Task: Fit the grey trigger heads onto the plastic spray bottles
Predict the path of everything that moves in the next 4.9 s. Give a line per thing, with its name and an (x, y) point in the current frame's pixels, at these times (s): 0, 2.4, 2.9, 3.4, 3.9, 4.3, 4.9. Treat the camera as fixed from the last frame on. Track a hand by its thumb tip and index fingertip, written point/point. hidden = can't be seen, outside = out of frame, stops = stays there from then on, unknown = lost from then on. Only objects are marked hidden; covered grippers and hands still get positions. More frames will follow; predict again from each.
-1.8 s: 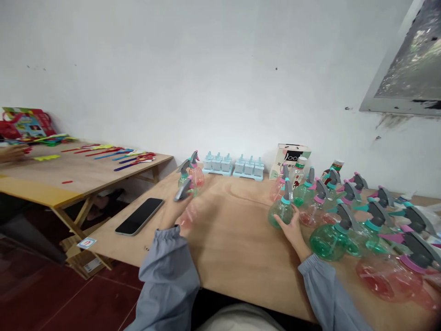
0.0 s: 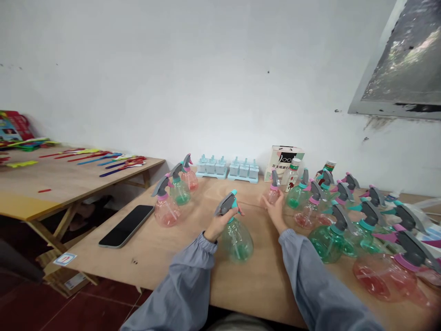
green spray bottle with grey trigger: (236, 234) (146, 229) stops
pink spray bottle with grey trigger: (274, 190) (254, 235) (249, 230) (245, 240) (244, 238) (239, 233) (214, 187)
green spray bottle with grey trigger: (328, 238) (328, 238) (325, 239) (303, 245) stops
left hand: (241, 205)/(242, 211) (261, 218)/(252, 196) (247, 200)/(245, 200) (242, 203)/(240, 202) (237, 198)/(239, 201) (236, 198)/(236, 200) (219, 194)/(211, 189)
right hand: (264, 195)/(278, 189) (290, 255)/(315, 244) (316, 240)/(342, 230) (298, 252)/(316, 237) (297, 253)/(315, 238) (297, 253)/(315, 238) (297, 253)/(311, 235)

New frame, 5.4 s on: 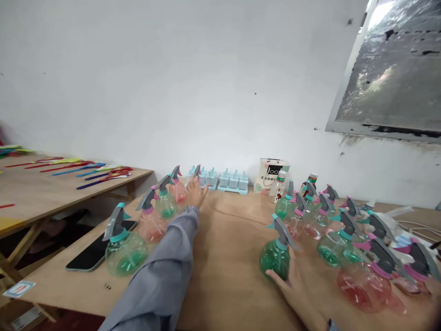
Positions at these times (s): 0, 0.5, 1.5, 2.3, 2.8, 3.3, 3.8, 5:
green spray bottle with grey trigger: (276, 254) (239, 246) (231, 242) (221, 240) (203, 226) (193, 200) stops
pink spray bottle with grey trigger: (296, 219) (296, 219) (296, 220) (298, 221) (298, 220) (271, 229) (255, 234) (230, 254)
green spray bottle with grey trigger: (284, 204) (284, 204) (284, 204) (284, 204) (284, 204) (284, 204) (284, 204) (280, 214)
right hand: (272, 264)/(288, 242) (238, 266)/(249, 234) (288, 226)/(306, 216) (287, 226)/(309, 218) (286, 226)/(307, 217) (262, 240)/(277, 226) (245, 247)/(260, 225) (274, 212)/(287, 205)

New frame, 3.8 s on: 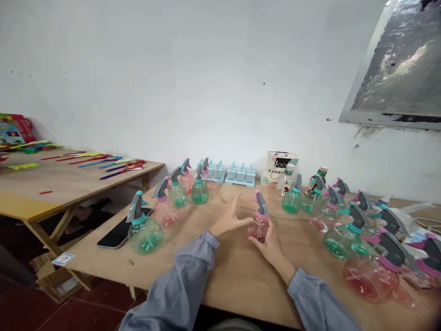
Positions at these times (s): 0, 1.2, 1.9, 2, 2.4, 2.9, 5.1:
pink spray bottle with grey trigger: (259, 224) (237, 242) (238, 234) (238, 233) (237, 231) (202, 218) (196, 206)
green spray bottle with grey trigger: (291, 199) (285, 207) (275, 221) (275, 221) (275, 221) (274, 222) (222, 243)
pink spray bottle with grey trigger: (374, 272) (374, 272) (374, 272) (374, 272) (374, 272) (374, 272) (317, 259)
left hand: (248, 216)/(240, 194) (240, 204)/(241, 196) (230, 197)/(229, 194) (230, 197)/(229, 193) (230, 198)/(229, 193) (214, 194)/(207, 186) (237, 218)/(234, 215)
right hand: (250, 237)/(265, 217) (279, 205)/(292, 199) (269, 221)/(281, 213) (269, 221)/(281, 213) (269, 222)/(280, 213) (270, 223)/(278, 215) (298, 265)/(324, 251)

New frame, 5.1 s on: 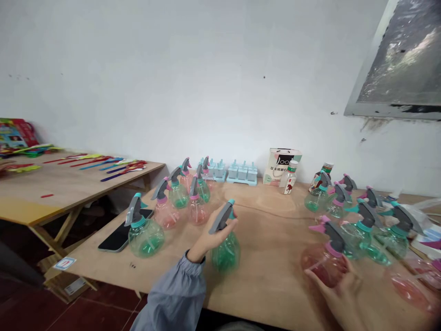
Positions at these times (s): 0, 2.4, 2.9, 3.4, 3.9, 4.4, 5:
green spray bottle with grey trigger: (225, 245) (184, 230) stops
pink spray bottle with grey trigger: (325, 259) hidden hidden (247, 241) (238, 229) (229, 183) (228, 179)
green spray bottle with grey trigger: (355, 234) (355, 234) (351, 234) (303, 238) (299, 241) (295, 243) (281, 239)
right hand: (304, 266)/(332, 250) (350, 238)/(385, 232) (340, 237)/(361, 228) (298, 246)/(316, 232) (295, 250)/(313, 235) (288, 253)/(305, 235) (268, 252)/(287, 230)

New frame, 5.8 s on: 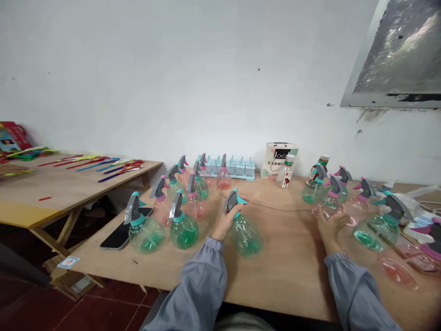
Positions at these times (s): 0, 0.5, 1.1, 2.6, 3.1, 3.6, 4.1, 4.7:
green spray bottle with grey trigger: (244, 230) (243, 223) (243, 226) (219, 188) stops
pink spray bottle with grey trigger: (329, 204) (329, 204) (328, 203) (303, 210) (268, 218) (239, 225) (234, 232) (230, 242)
green spray bottle with grey trigger: (314, 188) (314, 188) (314, 188) (314, 188) (314, 188) (312, 189) (309, 190) (293, 219)
left hand: (242, 203)/(244, 202) (235, 203)/(239, 207) (236, 203)/(238, 205) (226, 190)/(217, 179) (263, 213)/(247, 190) (246, 209)/(236, 195) (244, 211)/(242, 203) (240, 214)/(241, 215)
right hand: (317, 206)/(340, 204) (314, 205)/(338, 202) (313, 205)/(337, 203) (291, 217)/(308, 206) (258, 229)/(270, 213) (313, 177)/(333, 174) (308, 178)/(312, 169) (297, 196)/(302, 187)

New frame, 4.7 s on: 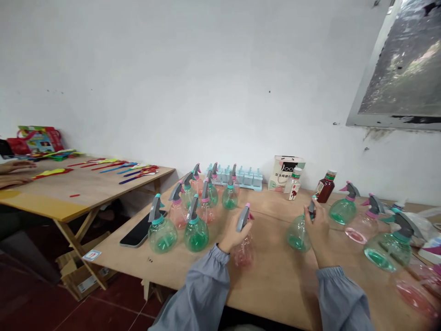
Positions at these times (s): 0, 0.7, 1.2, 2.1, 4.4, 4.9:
pink spray bottle with grey trigger: (243, 245) (245, 243) (243, 241) (234, 208) stops
green spray bottle with grey trigger: (301, 230) (297, 229) (297, 228) (293, 228) (245, 251) (236, 248)
left hand: (251, 220)/(251, 221) (249, 216)/(250, 219) (247, 213)/(247, 215) (240, 202)/(233, 200) (240, 230)/(243, 231) (237, 233)/(239, 228)
right hand: (305, 207)/(309, 199) (296, 216)/(311, 204) (297, 217)/(310, 208) (286, 227)/(298, 218) unknown

